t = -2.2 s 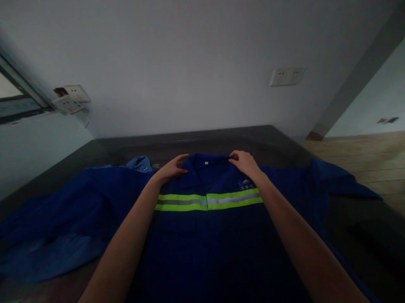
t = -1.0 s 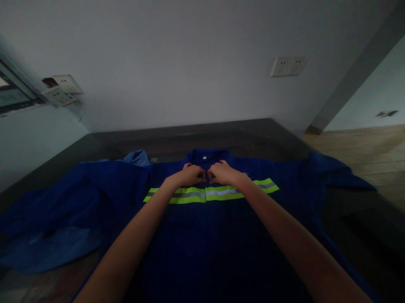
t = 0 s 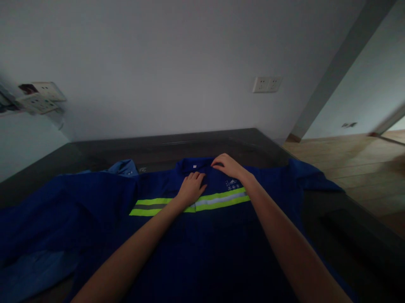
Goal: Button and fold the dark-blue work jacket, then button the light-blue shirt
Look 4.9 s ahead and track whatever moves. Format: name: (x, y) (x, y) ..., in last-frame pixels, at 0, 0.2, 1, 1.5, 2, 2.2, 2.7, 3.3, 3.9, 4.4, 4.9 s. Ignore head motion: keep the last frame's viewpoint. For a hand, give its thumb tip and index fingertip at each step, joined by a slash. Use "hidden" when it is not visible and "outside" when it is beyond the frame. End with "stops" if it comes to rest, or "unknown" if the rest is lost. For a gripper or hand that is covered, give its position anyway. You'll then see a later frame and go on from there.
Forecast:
left hand: (206, 185)/(206, 175) (205, 184)/(209, 176) (211, 191)/(216, 179) (172, 161)/(175, 158) (163, 164)/(162, 167) (165, 169)/(165, 169) (174, 163)/(183, 165) (180, 162)/(181, 163) (178, 156)/(176, 159) (180, 160)/(180, 162) (180, 166)/(177, 158)
right hand: (214, 167)/(212, 166) (211, 172)/(208, 169) (208, 159)/(213, 159) (214, 161)/(214, 162) (211, 156)/(212, 154) (209, 161)/(211, 160) (177, 170)/(186, 172) (181, 169)/(185, 173) (183, 171)/(186, 168) (184, 160)/(184, 162) unknown

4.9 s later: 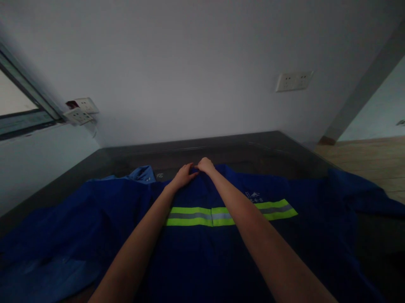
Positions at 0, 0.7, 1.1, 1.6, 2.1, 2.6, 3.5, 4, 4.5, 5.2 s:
left hand: (196, 174)/(193, 165) (199, 177)/(191, 166) (193, 171)/(191, 168) (186, 176)/(184, 178) (186, 173)/(184, 178) (187, 175)/(188, 176) (191, 168)/(193, 166) (197, 172)/(193, 166) (195, 168)/(195, 165) (196, 177)/(194, 169)

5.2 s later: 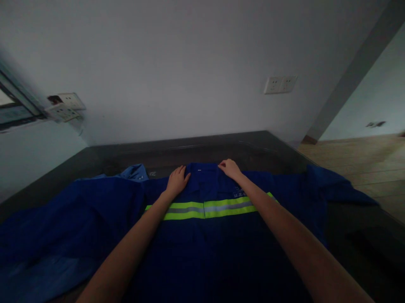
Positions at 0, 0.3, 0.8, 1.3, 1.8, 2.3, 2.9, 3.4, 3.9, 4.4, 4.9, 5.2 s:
left hand: (189, 174)/(187, 167) (189, 174)/(187, 168) (194, 167)/(191, 164) (193, 163)/(191, 165) (187, 161)/(188, 165) (183, 168)/(193, 167) (184, 168)/(190, 170) (185, 168)/(189, 170) (186, 165)/(192, 164) (187, 164)/(189, 161) (194, 178)/(194, 169) (194, 179)/(195, 167)
right hand: (219, 166)/(221, 166) (218, 165)/(219, 164) (218, 164)/(219, 163) (218, 164)/(219, 163) (219, 165)/(219, 164) (218, 164)/(219, 163) (187, 175)/(190, 174) (188, 179)/(191, 175) (191, 174)/(193, 172) (195, 175)/(196, 173) (191, 203)/(191, 193) (192, 201)/(190, 193)

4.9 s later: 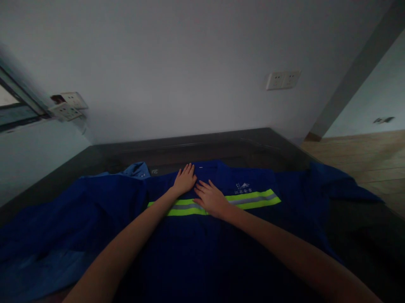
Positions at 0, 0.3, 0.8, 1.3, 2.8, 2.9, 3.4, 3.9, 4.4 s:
left hand: (195, 176)/(195, 166) (195, 176)/(196, 165) (195, 176)/(192, 167) (200, 177)/(195, 167) (194, 174)/(191, 167) (194, 175)/(190, 167) (202, 182)/(193, 171) (202, 182)/(194, 171) (198, 178)/(194, 171)
right hand: (192, 200)/(192, 190) (193, 198)/(191, 190) (217, 169)/(218, 163) (209, 173)/(212, 165) (208, 175)/(212, 166) (205, 169)/(205, 164) (187, 164)/(193, 163) (189, 165)/(192, 163) (190, 154)/(190, 157)

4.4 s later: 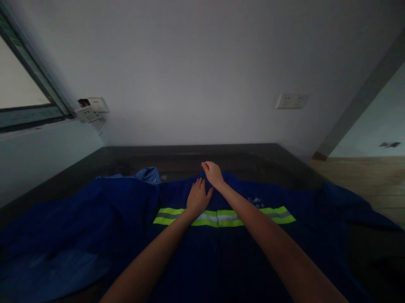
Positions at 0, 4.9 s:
dark-blue work jacket with reflective stripe: (219, 256) (216, 287)
left hand: (210, 188)/(205, 180) (163, 157)/(168, 157)
right hand: (203, 163)/(202, 166) (191, 174)/(182, 174)

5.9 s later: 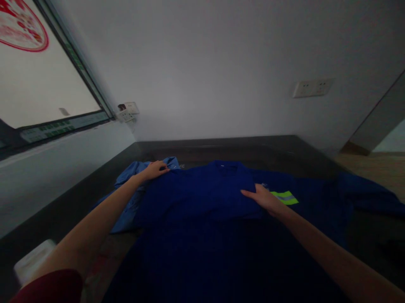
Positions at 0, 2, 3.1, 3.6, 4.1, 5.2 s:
dark-blue work jacket with reflective stripe: (218, 235) (216, 243) (220, 243) (208, 239) (211, 231) (207, 232)
left hand: (169, 170)/(166, 172) (149, 202)/(158, 191) (151, 217)/(156, 210) (149, 220)/(154, 215) (148, 220)/(153, 216) (146, 211)/(155, 208)
right hand: (240, 190)/(238, 188) (273, 223)/(275, 219) unknown

